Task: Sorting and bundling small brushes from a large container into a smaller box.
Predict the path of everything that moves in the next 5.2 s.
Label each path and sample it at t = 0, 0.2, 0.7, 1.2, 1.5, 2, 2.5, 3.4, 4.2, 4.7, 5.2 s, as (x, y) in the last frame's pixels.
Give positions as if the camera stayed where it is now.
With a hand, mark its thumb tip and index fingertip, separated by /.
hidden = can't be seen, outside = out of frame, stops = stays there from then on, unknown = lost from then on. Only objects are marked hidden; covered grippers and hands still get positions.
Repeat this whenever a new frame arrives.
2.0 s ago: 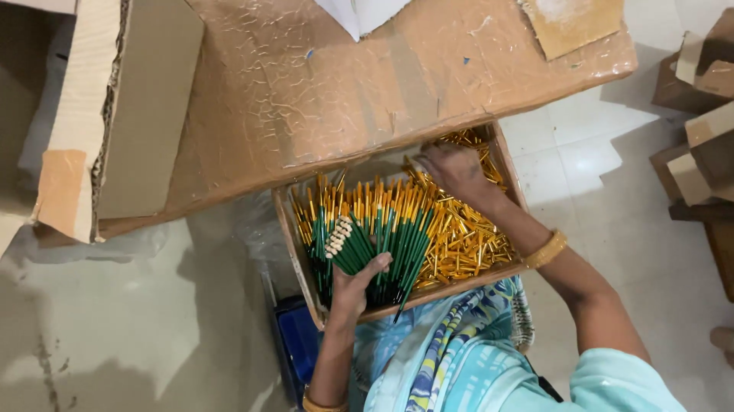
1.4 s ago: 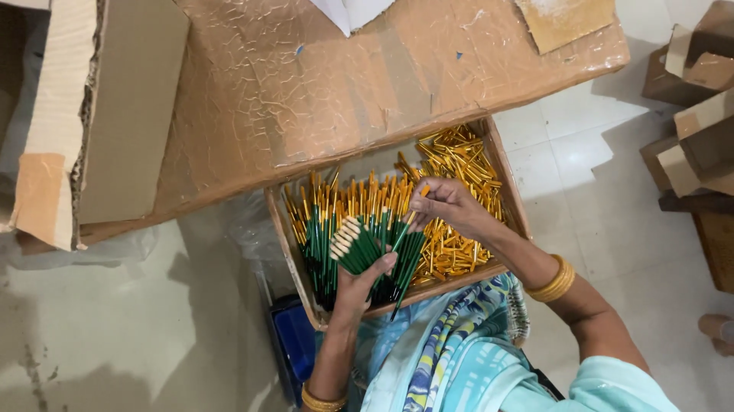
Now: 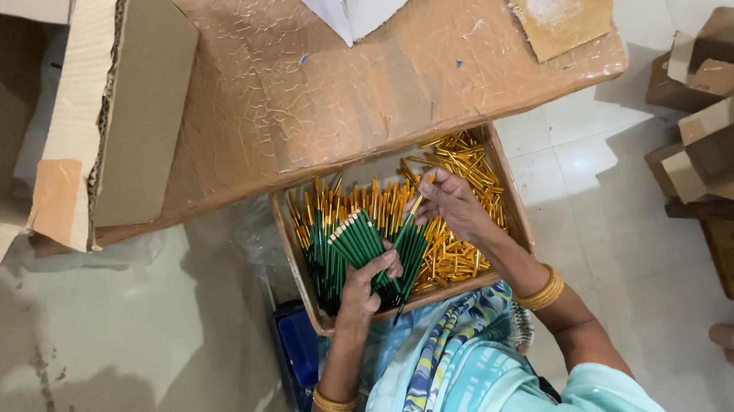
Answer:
bundle of green brush handles: (362, 246) (372, 252) (353, 271) (357, 254) (358, 254) (347, 269) (361, 243) (384, 267) (354, 247) (366, 258) (379, 267)
gold brush head: (422, 195) (418, 209) hidden hidden hidden hidden hidden hidden hidden hidden hidden
left hand: (390, 256)/(388, 246) (397, 258)/(389, 251) (378, 280)/(372, 277) (384, 264)/(383, 253) (386, 260)/(382, 250) (373, 273)/(367, 265) (388, 252)/(389, 244) (389, 272)/(376, 251) (381, 257)/(382, 249) (395, 253)/(387, 248) (384, 271)/(369, 251)
right hand: (426, 183)/(422, 188) (421, 202)/(422, 206) (411, 162)/(416, 162) (417, 193)/(412, 199) (414, 207)/(411, 212) (430, 151)/(420, 140) (420, 192)/(417, 192) (406, 190)/(408, 198) (413, 196)/(409, 203) (409, 206)/(407, 212) (411, 206)/(412, 210)

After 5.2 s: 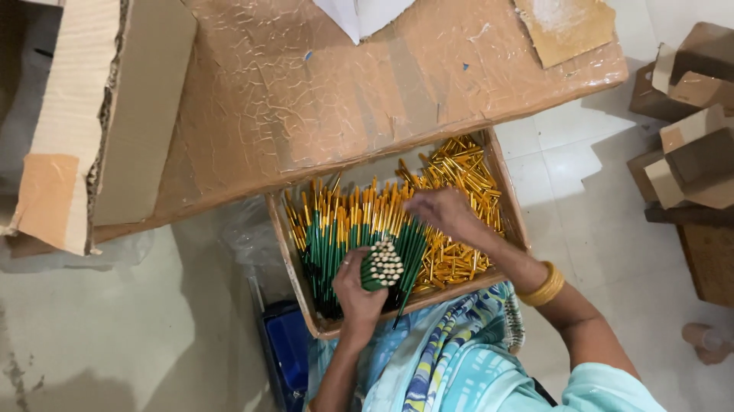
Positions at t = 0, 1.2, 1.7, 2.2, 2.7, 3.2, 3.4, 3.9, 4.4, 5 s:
bundle of green brush handles: (380, 267) (367, 260) (401, 263) (366, 263) (351, 261) (362, 247) (364, 248) (368, 265) (344, 264) (367, 240)
left hand: (384, 271)/(370, 250) (392, 264)/(393, 260) (403, 280)/(394, 258) (378, 273)/(355, 257) (377, 268)/(369, 256) (388, 257)/(387, 246) (391, 257)/(390, 247) (381, 267)/(371, 257) (366, 271)/(358, 256) (393, 250)/(387, 238)
right hand: (412, 206)/(412, 210) (429, 206)/(426, 204) (429, 215)/(427, 214) (469, 166)/(471, 157) (457, 166)/(458, 156) (428, 196)/(421, 197) (425, 202)/(420, 204) (427, 187)/(420, 181) (426, 161)/(428, 163) (434, 173)/(435, 170)

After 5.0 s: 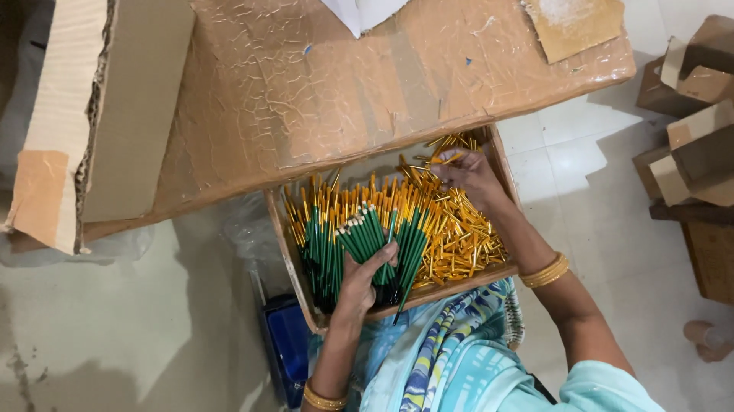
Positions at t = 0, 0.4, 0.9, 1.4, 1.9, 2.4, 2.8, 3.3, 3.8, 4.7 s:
bundle of green brush handles: (366, 238) (371, 240) (378, 246) (357, 241) (361, 249) (383, 258) (341, 273) (358, 244) (361, 264) (347, 256)
gold brush head: (444, 160) (432, 195) hidden hidden hidden hidden hidden hidden hidden hidden
gold brush head: hidden hidden hidden hidden (424, 192) (413, 206) hidden hidden hidden hidden
left hand: (392, 249)/(386, 236) (395, 250)/(395, 241) (399, 246)/(391, 241) (383, 250)/(378, 237) (389, 256)/(388, 246) (395, 258)/(387, 246) (367, 273)/(361, 264) (386, 256)/(385, 245) (376, 263)/(366, 254) (374, 259)/(369, 247)
right hand: (434, 170)/(435, 167) (430, 201)/(425, 197) (418, 208)/(414, 209) (426, 184)/(419, 175) (424, 193)/(424, 193) (413, 211)/(411, 211) (439, 155)/(435, 149) (419, 193)/(416, 195) (416, 183)/(418, 186) (417, 158)/(424, 154)

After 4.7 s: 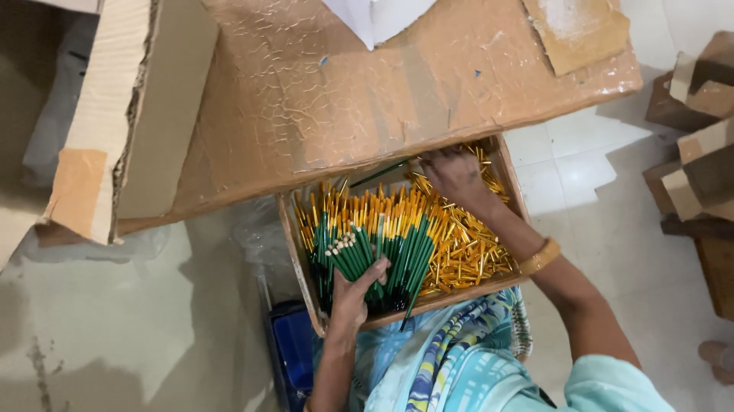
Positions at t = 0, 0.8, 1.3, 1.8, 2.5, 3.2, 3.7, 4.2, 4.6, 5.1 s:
bundle of green brush handles: (354, 259) (381, 268) (352, 272) (370, 248) (375, 256) (389, 266) (348, 276) (360, 257) (364, 258) (368, 256)
gold brush head: hidden hidden hidden (437, 188) (431, 215) hidden hidden hidden hidden hidden
left hand: (380, 262)/(376, 250) (395, 266)/(385, 261) (375, 275)/(371, 266) (394, 257)/(392, 246) (401, 264)/(401, 255) (395, 270)/(385, 249) (368, 277)/(362, 268) (386, 261)/(386, 252) (392, 261)/(390, 255) (397, 261)/(394, 254)
right hand: (424, 164)/(431, 160) (419, 214)/(416, 218) (452, 155)/(453, 149) (434, 189)/(427, 195) (427, 215)/(423, 221) (402, 232)/(399, 239) (438, 163)/(435, 159) (426, 196)/(419, 199) (430, 197)/(425, 205) (436, 201)/(431, 210)

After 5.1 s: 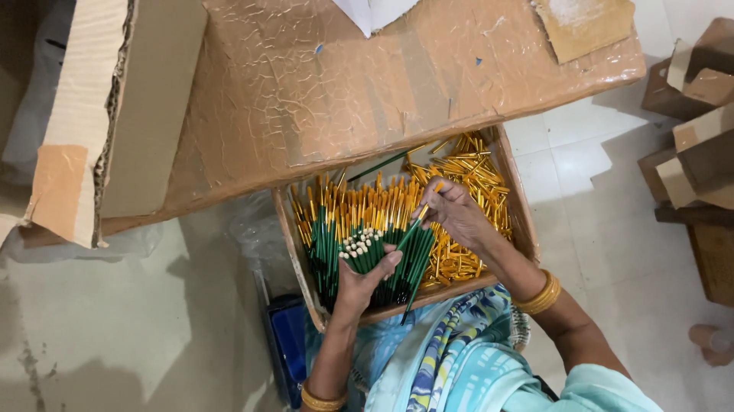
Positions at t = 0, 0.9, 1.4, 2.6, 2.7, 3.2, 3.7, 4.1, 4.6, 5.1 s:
bundle of green brush handles: (365, 252) (343, 271) (362, 251) (365, 259) (354, 257) (334, 263) (362, 249) (367, 250) (390, 299) (371, 263)
gold brush head: hidden hidden hidden hidden hidden hidden (426, 188) (417, 207) hidden hidden
left hand: (394, 256)/(391, 250) (365, 273)/(362, 266) (385, 258)/(387, 247) (385, 252)/(381, 248) (375, 254)/(372, 257) (361, 262)/(355, 247) (392, 250)/(389, 244) (398, 251)/(396, 241) (413, 303)/(410, 291) (399, 272)/(399, 262)
right hand: (434, 196)/(428, 204) (435, 155)/(438, 146) (421, 204)/(417, 204) (405, 225)/(414, 232) (418, 194)/(437, 205) (446, 151)/(441, 144) (425, 185)/(418, 188) (420, 202)/(417, 207) (426, 173)/(411, 162) (425, 183)/(423, 181)

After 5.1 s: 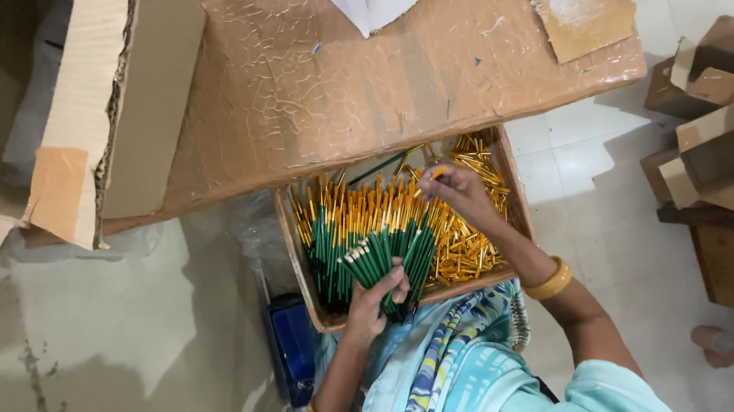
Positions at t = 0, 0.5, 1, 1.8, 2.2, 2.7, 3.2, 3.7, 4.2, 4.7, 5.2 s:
bundle of green brush handles: (372, 263) (367, 259) (355, 264) (370, 250) (379, 267) (339, 260) (360, 250) (346, 262) (344, 254) (361, 249) (370, 272)
gold brush head: (431, 180) (426, 209) hidden hidden hidden hidden hidden hidden hidden hidden hidden
gold brush head: hidden hidden hidden hidden hidden hidden hidden hidden (443, 162) (419, 201) hidden
left hand: (400, 272)/(399, 262) (400, 262)/(398, 255) (380, 270)/(376, 267) (400, 254)/(399, 245) (384, 265)/(378, 251) (363, 260)/(362, 250) (386, 255)/(386, 242) (368, 258)/(364, 254) (372, 255)/(370, 244) (392, 253)/(391, 241) (393, 272)/(391, 267)
right hand: (425, 183)/(423, 181) (423, 212)/(421, 214) (440, 162)/(441, 163) (434, 188)/(432, 194) (417, 181)/(410, 180) (407, 167)/(402, 157) (415, 193)/(411, 196) (431, 166)/(426, 159) (426, 161)/(427, 158) (416, 201)/(412, 208) (425, 171)/(423, 168)

